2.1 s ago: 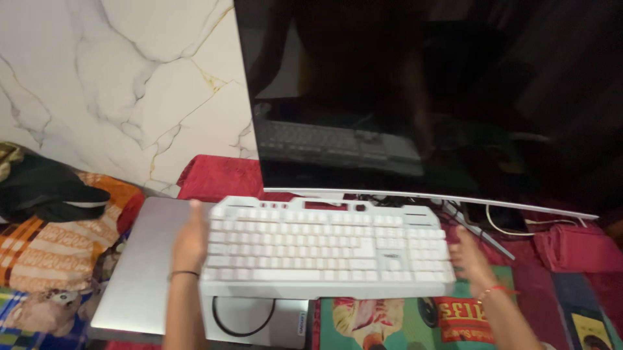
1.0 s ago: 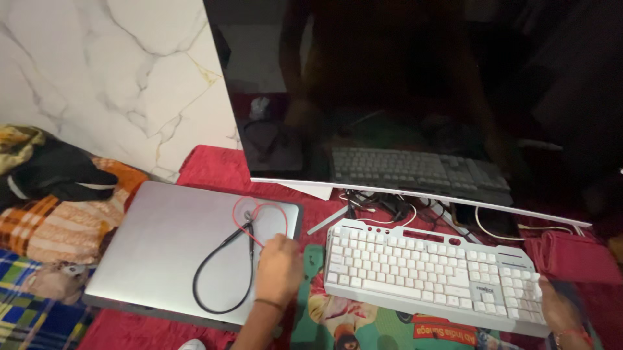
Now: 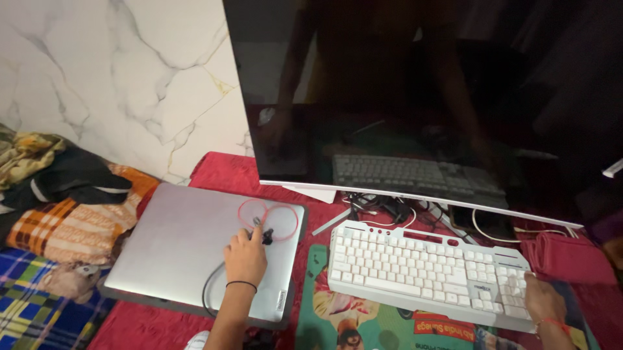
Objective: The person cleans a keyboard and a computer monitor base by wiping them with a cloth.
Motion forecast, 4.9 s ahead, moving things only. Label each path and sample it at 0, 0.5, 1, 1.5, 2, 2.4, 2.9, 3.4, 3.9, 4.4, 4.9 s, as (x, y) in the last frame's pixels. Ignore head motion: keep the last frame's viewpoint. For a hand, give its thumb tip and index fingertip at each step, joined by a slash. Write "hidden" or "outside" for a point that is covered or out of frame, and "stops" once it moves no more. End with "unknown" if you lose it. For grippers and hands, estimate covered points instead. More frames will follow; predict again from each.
white keyboard: (430, 273) (426, 272) (420, 270) (421, 272) (423, 268) (423, 271) (424, 268) (328, 236) (240, 214) (239, 214) (233, 219)
black and red neckband earphones: (248, 243) (154, 294) (134, 328) (122, 342) (155, 314) stops
left hand: (261, 248)/(259, 226) (143, 290)/(129, 287) (143, 319)/(127, 319) (145, 294)/(122, 302) (166, 282)/(128, 295) (343, 258)/(328, 239) (341, 238)/(321, 239) (220, 208)/(213, 211) (149, 192)/(151, 200) (163, 191)/(152, 190) (237, 196)/(210, 181)
right hand: (525, 266)/(528, 278) (518, 264)/(523, 274) (507, 263)/(518, 279) (509, 269)/(519, 281) (500, 275)/(531, 270) (506, 274)/(534, 276) (521, 268)/(525, 284) (454, 248)/(441, 253) (347, 212)/(338, 224) (338, 211)/(330, 222) (373, 235)/(370, 237)

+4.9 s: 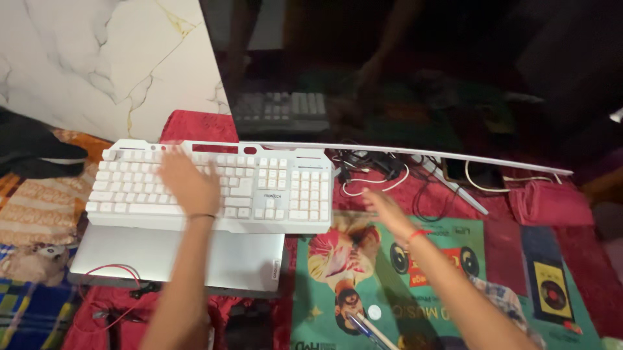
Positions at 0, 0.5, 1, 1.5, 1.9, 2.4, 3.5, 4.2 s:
blue and white checked cloth: (498, 301) (498, 329) (479, 313) (421, 280) (553, 300) (446, 265) (449, 258) (411, 243)
blue and cream pens: (372, 332) (372, 332) (372, 332) (372, 332) (372, 332) (389, 344) hidden hidden
left hand: (212, 161)/(176, 146) (368, 266)/(359, 233) (349, 263)/(341, 234) (336, 257)/(330, 232) (332, 254)/(322, 230) (390, 337)/(402, 323) (351, 259)/(339, 232) (345, 258)/(333, 233)
right hand: (370, 193)/(366, 195) (496, 298)/(493, 295) (473, 293)/(471, 280) (375, 285)/(373, 264) (513, 276)/(531, 261) (405, 260)/(407, 237) (410, 250)/(413, 226) (377, 243)/(377, 223)

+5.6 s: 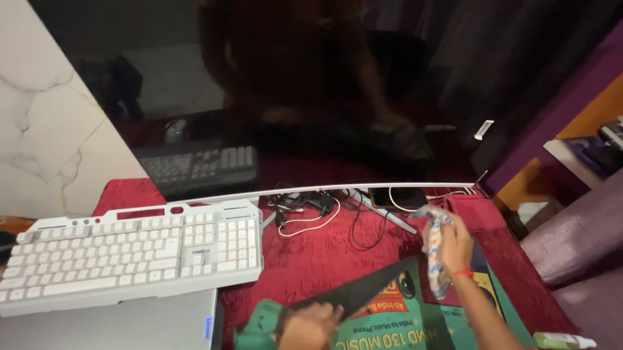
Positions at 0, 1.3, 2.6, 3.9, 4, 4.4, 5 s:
blue and white checked cloth: (436, 251) (326, 263) (283, 232) (275, 254) (276, 256) (283, 251) (335, 235)
green printed desk mat: (399, 316) (393, 343) stops
left hand: (333, 331)/(338, 308) (269, 273)/(265, 266) (272, 283)/(260, 267) stops
right hand: (445, 224)/(442, 215) (315, 274)/(311, 252) (284, 243)/(284, 225) (275, 257)/(267, 248) (276, 255)/(269, 245) (270, 258)/(262, 248) (335, 230)/(336, 220)

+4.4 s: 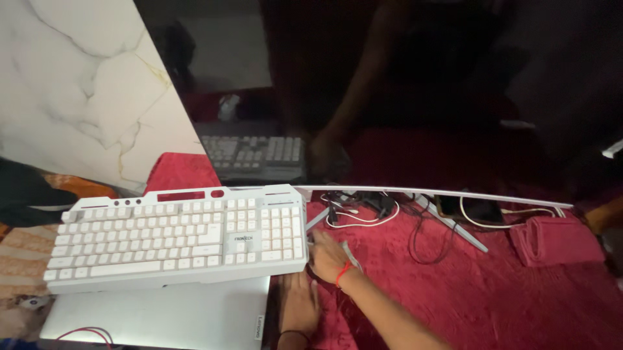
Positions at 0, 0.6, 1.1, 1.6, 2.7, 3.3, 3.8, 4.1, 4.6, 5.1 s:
blue and white checked cloth: (326, 250) (382, 239) (408, 243) (368, 273) (393, 290) (418, 272) (387, 290) (363, 269) (368, 345) (347, 297)
left hand: (315, 282)/(301, 261) (316, 281)/(300, 261) (315, 282)/(300, 263) (315, 283)/(301, 262) (312, 282)/(298, 261) (315, 282)/(301, 259) (313, 282)/(299, 263) (312, 283)/(298, 262) (301, 273)/(299, 259) (316, 273)/(303, 251)
right hand: (312, 256)/(304, 244) (383, 234)/(385, 224) (419, 232)/(415, 223) (371, 275)/(364, 261) (407, 291)/(402, 283) (407, 281)/(415, 267) (386, 272)/(379, 256) (358, 259)/(361, 258) (390, 344)/(392, 346) (331, 291)/(319, 275)

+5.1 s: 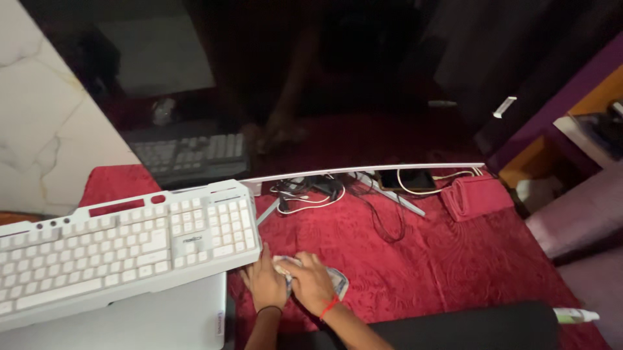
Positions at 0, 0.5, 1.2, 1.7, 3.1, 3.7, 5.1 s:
blue and white checked cloth: (310, 277) (453, 255) (488, 258) (445, 233) (539, 274) (539, 274) (465, 234)
folded red cloth: (476, 196) (476, 196) (476, 196) (476, 196) (485, 190) (480, 182) (480, 182)
left hand: (279, 262)/(264, 244) (303, 262)/(287, 239) (353, 262)/(343, 236) (355, 262)/(346, 236) (356, 268)/(344, 240) (357, 267)/(346, 240) (359, 253)/(345, 234)
right hand: (294, 275)/(280, 263) (465, 252)/(465, 244) (483, 244)/(477, 232) (455, 227)/(450, 222) (488, 198)/(488, 197) (482, 213)/(491, 219) (461, 254)/(452, 233)

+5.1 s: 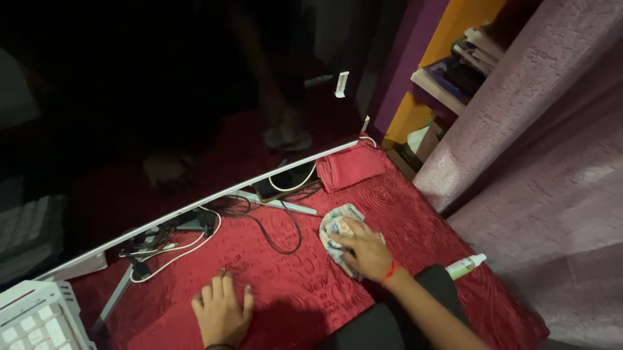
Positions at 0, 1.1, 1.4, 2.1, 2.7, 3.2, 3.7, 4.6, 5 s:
blue and white checked cloth: (343, 233) (402, 200) (422, 212) (408, 220) (293, 281) (450, 232) (392, 263) (387, 224) (355, 214)
thin black cable: (279, 229) (279, 229) (279, 229) (274, 220) (254, 207) stops
left hand: (247, 287)/(227, 271) (245, 285)/(222, 264) (244, 285)/(222, 264) (276, 256)/(295, 233) (240, 237)/(245, 213) (239, 243)/(242, 219) (235, 249)/(243, 221) (233, 255)/(239, 224) (233, 255)/(241, 225)
right hand: (350, 248)/(336, 231) (403, 212)/(404, 199) (420, 210)/(424, 194) (411, 227)/(405, 214) (300, 296)/(284, 288) (434, 234)/(429, 231) (394, 262)/(386, 261) (401, 234)/(390, 223) (364, 222)/(360, 203)

